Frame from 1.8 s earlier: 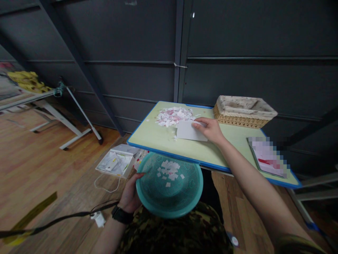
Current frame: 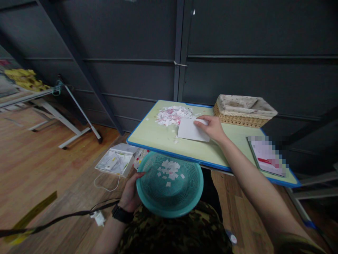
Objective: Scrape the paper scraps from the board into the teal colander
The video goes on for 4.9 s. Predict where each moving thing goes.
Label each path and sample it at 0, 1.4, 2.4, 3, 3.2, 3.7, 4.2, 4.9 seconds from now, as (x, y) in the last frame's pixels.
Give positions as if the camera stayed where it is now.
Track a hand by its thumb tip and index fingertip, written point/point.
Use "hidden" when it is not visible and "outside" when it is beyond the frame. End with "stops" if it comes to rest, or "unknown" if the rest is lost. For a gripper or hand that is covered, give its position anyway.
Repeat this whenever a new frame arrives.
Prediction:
white plastic scraper: (193, 130) (196, 130) (195, 132) (194, 138) (195, 137) (191, 130) (189, 129) (153, 117)
white paper scrap: (176, 141) (176, 141) (180, 142) (178, 152) (178, 152) hidden hidden hidden
right hand: (195, 122)/(194, 122) (198, 122)/(197, 122) (196, 124)/(196, 123) (193, 129)/(195, 130) (193, 129)/(194, 130) (195, 123)/(197, 124) (192, 125)/(196, 126) (155, 113)/(155, 114)

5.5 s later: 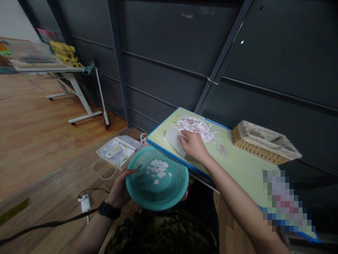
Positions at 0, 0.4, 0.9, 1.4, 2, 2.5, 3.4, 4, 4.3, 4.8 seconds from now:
white plastic scraper: (176, 140) (184, 145) (205, 139) (205, 139) (199, 142) (203, 140) (200, 149) (201, 143) (206, 134) (206, 140)
teal colander: (157, 177) (162, 179) (167, 185) (176, 185) (177, 180) (181, 176) (176, 181) stops
left hand: (138, 172)/(143, 164) (141, 172)/(146, 169) (146, 174)/(150, 172) (157, 169)/(162, 166) (160, 163)/(162, 163) (162, 163)/(165, 159) (158, 163)/(160, 161) (158, 162)/(161, 163) stops
right hand: (180, 137)/(179, 140) (189, 141)/(186, 142) (211, 135)/(210, 132) (210, 134)/(207, 132) (205, 136)/(202, 133) (209, 135)/(206, 133) (203, 141)/(200, 139) (209, 137)/(206, 136) (214, 134)/(212, 132) (214, 138)/(212, 136)

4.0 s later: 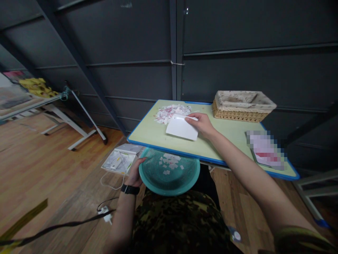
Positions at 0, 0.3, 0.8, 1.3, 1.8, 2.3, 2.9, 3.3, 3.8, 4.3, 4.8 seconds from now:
white plastic scraper: (182, 127) (184, 117) (187, 123) (186, 123) (184, 123) (184, 124) (184, 125) (181, 125) (180, 126) (178, 123) (181, 123)
right hand: (186, 119)/(186, 119) (190, 115)/(190, 114) (192, 119)/(192, 117) (190, 121)/(190, 120) (188, 121)/(188, 120) (189, 121)/(188, 119) (188, 120)/(187, 120) (186, 122)/(184, 120) (185, 123)/(183, 121) (182, 120)/(181, 118) (185, 120)/(184, 119)

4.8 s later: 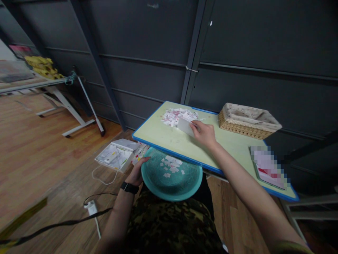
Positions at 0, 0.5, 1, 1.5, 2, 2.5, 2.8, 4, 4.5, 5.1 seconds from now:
white plastic scraper: (186, 127) (183, 126) (179, 128) (176, 125) (178, 127) (179, 127) (179, 127) (188, 134) (186, 137) (157, 148)
right hand: (192, 125)/(190, 124) (187, 125)/(186, 122) (185, 128)/(184, 126) (181, 125)/(181, 123) (184, 127)/(182, 125) (185, 126)/(183, 124) (185, 127)/(183, 125) (193, 132)/(192, 132) (193, 138)/(191, 137) (160, 160)/(155, 153)

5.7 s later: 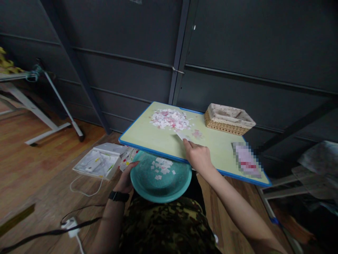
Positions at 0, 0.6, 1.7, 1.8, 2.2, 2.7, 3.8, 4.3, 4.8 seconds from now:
white plastic scraper: (181, 137) (207, 131) (195, 128) (195, 127) (193, 130) (192, 129) (192, 129) (186, 128) (188, 129)
right hand: (189, 148)/(184, 141) (212, 127)/(212, 125) (200, 121)/(198, 120) (200, 121)/(197, 120) (197, 123)/(195, 123) (197, 122)/(195, 122) (195, 123)/(193, 122) (191, 122)/(189, 121) (192, 123)/(189, 122)

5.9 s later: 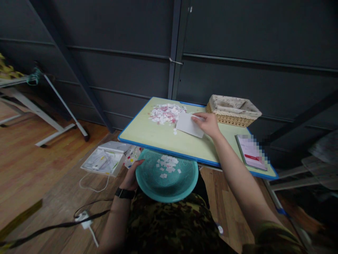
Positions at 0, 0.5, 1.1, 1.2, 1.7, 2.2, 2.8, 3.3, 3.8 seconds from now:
white plastic scraper: (190, 125) (190, 125) (189, 125) (188, 127) (186, 128) (183, 135) (180, 142) (182, 132) (182, 125)
white paper scrap: (175, 132) (175, 132) (174, 133) (174, 134) (174, 141) (172, 145) (169, 151) hidden hidden
right hand: (193, 118)/(191, 117) (193, 118)/(191, 117) (192, 119)/(190, 118) (191, 120)/(190, 119) (190, 121)/(190, 121) (186, 129)/(187, 127) (183, 135)/(183, 134) (185, 123)/(184, 122) (186, 119)/(184, 117)

